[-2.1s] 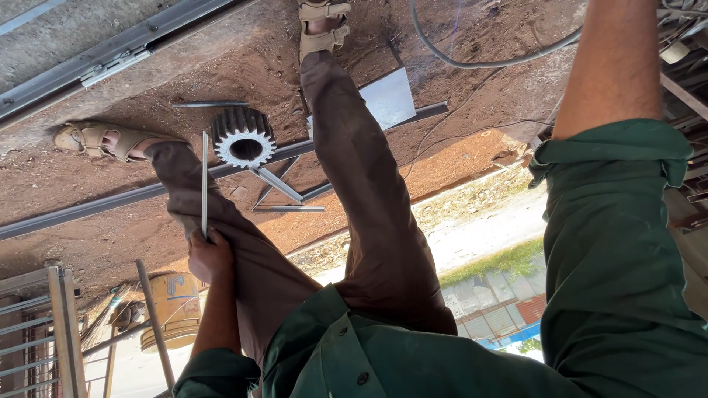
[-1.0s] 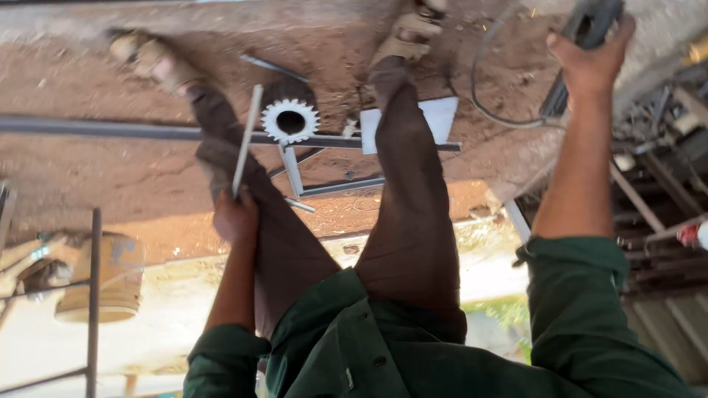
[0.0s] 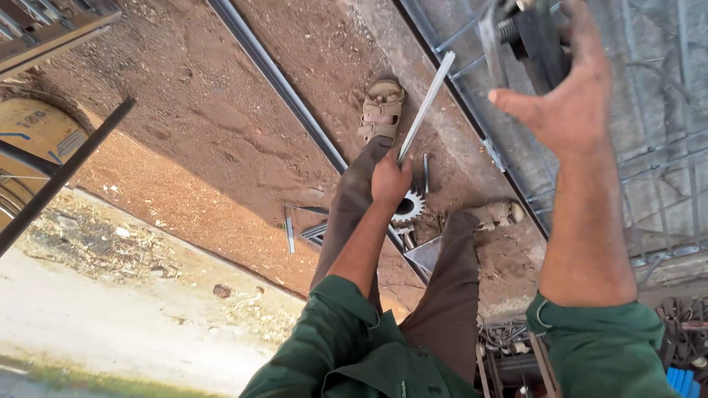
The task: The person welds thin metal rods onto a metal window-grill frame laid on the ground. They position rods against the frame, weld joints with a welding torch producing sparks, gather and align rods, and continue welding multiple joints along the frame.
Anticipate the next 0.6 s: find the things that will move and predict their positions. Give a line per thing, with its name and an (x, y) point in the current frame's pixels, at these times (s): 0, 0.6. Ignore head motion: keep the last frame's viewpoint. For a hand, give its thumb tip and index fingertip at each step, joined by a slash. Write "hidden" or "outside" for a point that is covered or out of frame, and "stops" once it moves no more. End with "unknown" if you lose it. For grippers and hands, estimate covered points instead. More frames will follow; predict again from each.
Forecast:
bundle of welding rods: (424, 111) (387, 86)
black welding electrode holder: (531, 44) (467, 117)
left hand: (410, 156)/(401, 153) (389, 138)/(379, 126)
right hand: (498, 95)/(563, 9) (446, 139)/(496, 100)

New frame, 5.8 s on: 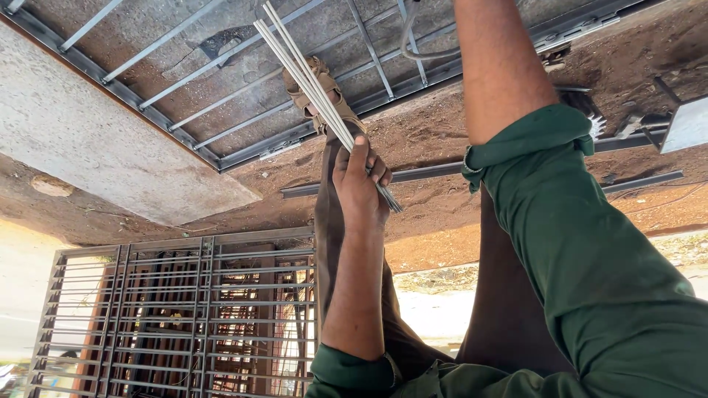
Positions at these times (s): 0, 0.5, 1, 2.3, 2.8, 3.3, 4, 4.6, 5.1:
black welding electrode holder: hidden hidden (402, 44) (383, 47) (386, 47) (395, 48) (404, 46) stops

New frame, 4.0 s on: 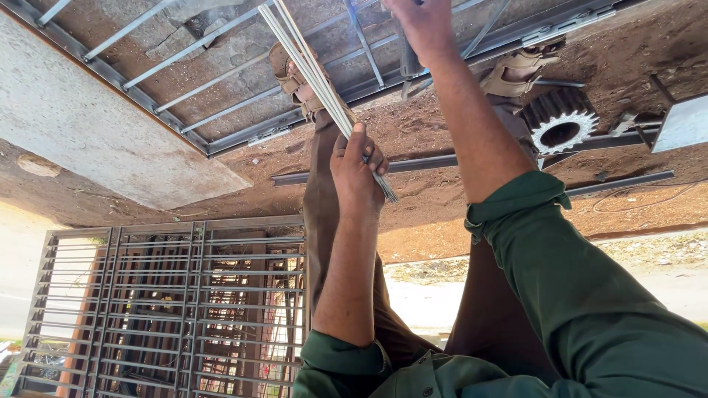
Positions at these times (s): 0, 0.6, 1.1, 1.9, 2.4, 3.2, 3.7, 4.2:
black welding electrode holder: (406, 31) (407, 32) (408, 34) (389, 47) (392, 79) stops
right hand: outside/(392, 0) (385, 3)/(389, 7) (385, 4)/(389, 4) (368, 53)/(391, 17) (375, 95)/(403, 45) (376, 96)/(396, 50) (376, 96)/(380, 72) (378, 92)/(380, 82)

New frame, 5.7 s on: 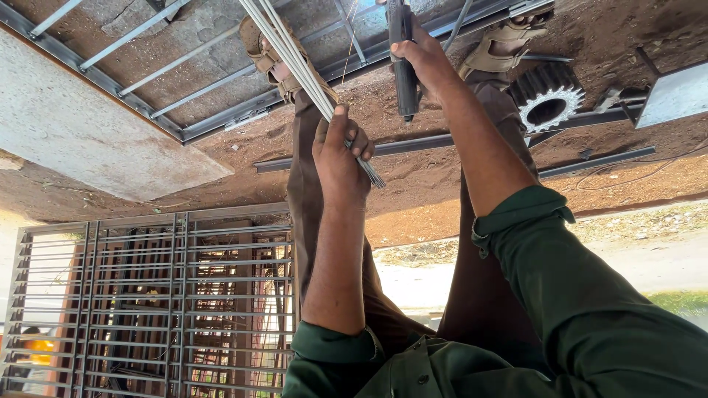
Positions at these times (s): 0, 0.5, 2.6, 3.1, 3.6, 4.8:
bundle of welding rods: (312, 86) (308, 87) (300, 168) (299, 167) (300, 168) (286, 93)
black welding electrode holder: (402, 50) (402, 46) hidden hidden hidden (448, 82)
left hand: (340, 110)/(345, 113) (335, 110)/(342, 112) (268, 147)/(280, 154) (269, 147)/(278, 155) (269, 146)/(278, 157) (288, 149)/(275, 147)

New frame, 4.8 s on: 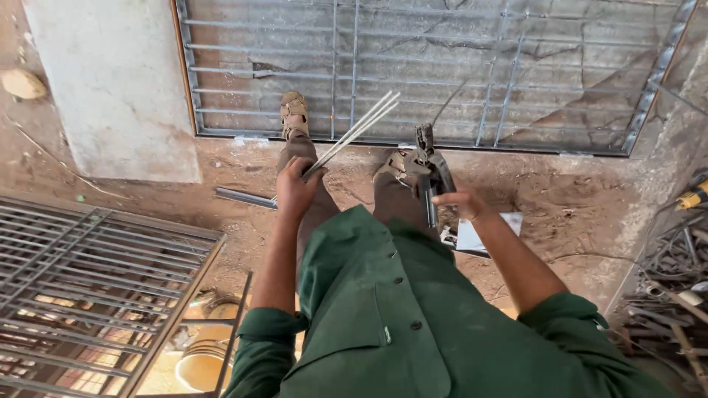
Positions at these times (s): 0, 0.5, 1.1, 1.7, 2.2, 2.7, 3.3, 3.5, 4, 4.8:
bundle of welding rods: (345, 139) (328, 88) (399, 80) (436, 92) (292, 21) (237, 34) (313, 50) (323, 48) (328, 71) (272, 249)
black welding electrode holder: (428, 175) (468, 168) (486, 166) (496, 154) (483, 166) (468, 159) (463, 149) (458, 149) (441, 147) (453, 249)
single welding rod: hidden hidden hidden hidden hidden (253, 54) (333, 68) (334, 71) (331, 80) (416, 174)
left hand: (324, 170)/(314, 166) (330, 129)/(317, 137) (374, 120)/(356, 126) (394, 121)/(366, 127) (332, 61)/(334, 74) (296, 48)/(296, 54) (372, 66)/(356, 71) (376, 71)/(360, 72) (366, 88)/(362, 84) (291, 278)/(290, 273)
right hand: (438, 201)/(420, 180) (458, 192)/(454, 170) (471, 196)/(466, 176) (485, 199)/(469, 170) (475, 207)/(460, 179) (461, 199)/(448, 172) (458, 190)/(442, 163) (453, 187)/(439, 163) (432, 177)/(445, 140) (457, 278)/(447, 262)

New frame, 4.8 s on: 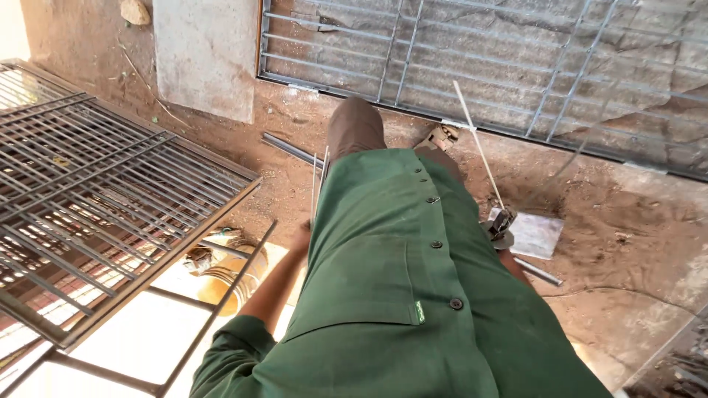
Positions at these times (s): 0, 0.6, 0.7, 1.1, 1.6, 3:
bundle of welding rods: (317, 193) (325, 204) (327, 197) (327, 179) (315, 143) (283, 14)
black welding electrode holder: (499, 230) (497, 224) (492, 220) (492, 227) (457, 239) (421, 115)
single welding rod: (479, 146) (440, 150) (433, 159) (457, 159) (438, 154) (416, 50)
left hand: (329, 225)/(328, 222) (330, 238)/(335, 232) (333, 242)/(337, 235) (333, 241)/(336, 230) (298, 213)/(304, 198) (273, 46)/(268, 48)
right hand: (497, 259)/(490, 243) (487, 256)/(490, 238) (476, 247)/(481, 226) (469, 245)/(473, 224) (432, 253)/(442, 236) (401, 123)/(424, 113)

